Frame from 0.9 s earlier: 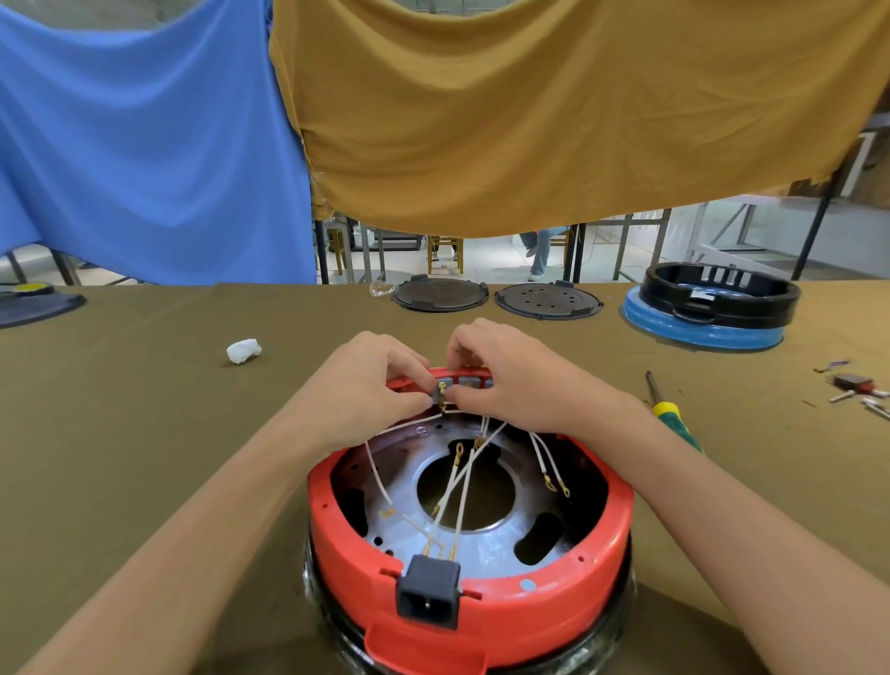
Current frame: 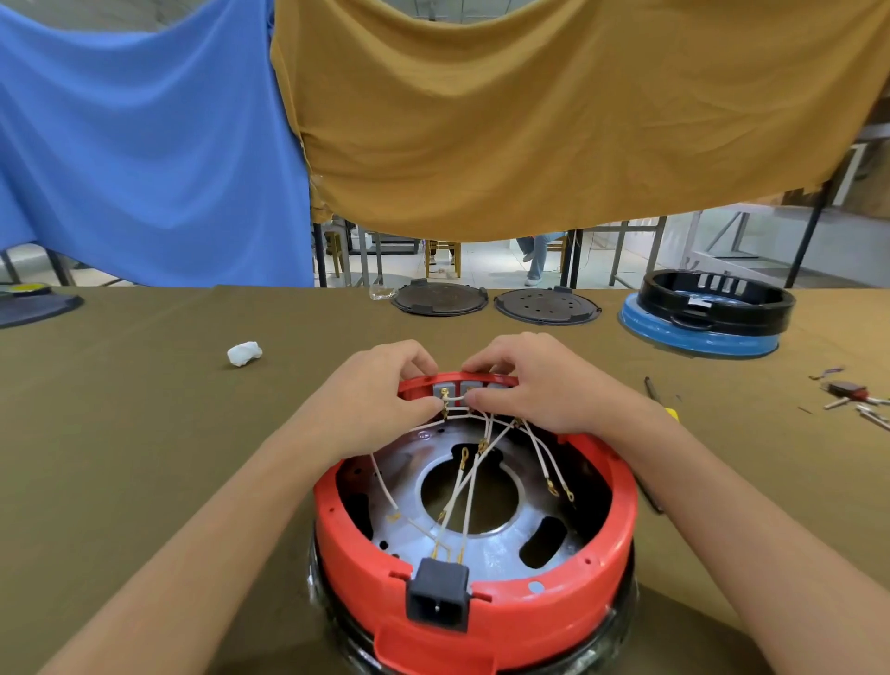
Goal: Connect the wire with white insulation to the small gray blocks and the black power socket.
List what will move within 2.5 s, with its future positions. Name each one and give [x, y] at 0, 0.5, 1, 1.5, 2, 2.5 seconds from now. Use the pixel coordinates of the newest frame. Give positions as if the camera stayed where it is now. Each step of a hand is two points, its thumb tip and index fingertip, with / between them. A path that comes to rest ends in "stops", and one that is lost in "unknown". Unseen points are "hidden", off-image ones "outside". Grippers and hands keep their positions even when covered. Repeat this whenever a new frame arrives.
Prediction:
red round cooker base with wiring: [474, 523] [472, 531] [481, 526] [469, 480] [453, 442] [443, 437]
left hand: [441, 399]/[441, 378] [451, 392]/[436, 380] [452, 394]/[437, 384] [398, 363]/[380, 355] [341, 418]/[346, 384] [335, 411]/[335, 371]
right hand: [462, 391]/[453, 373] [484, 404]/[472, 372] [481, 398]/[469, 377] [504, 379]/[506, 355] [562, 392]/[554, 385] [531, 425]/[540, 383]

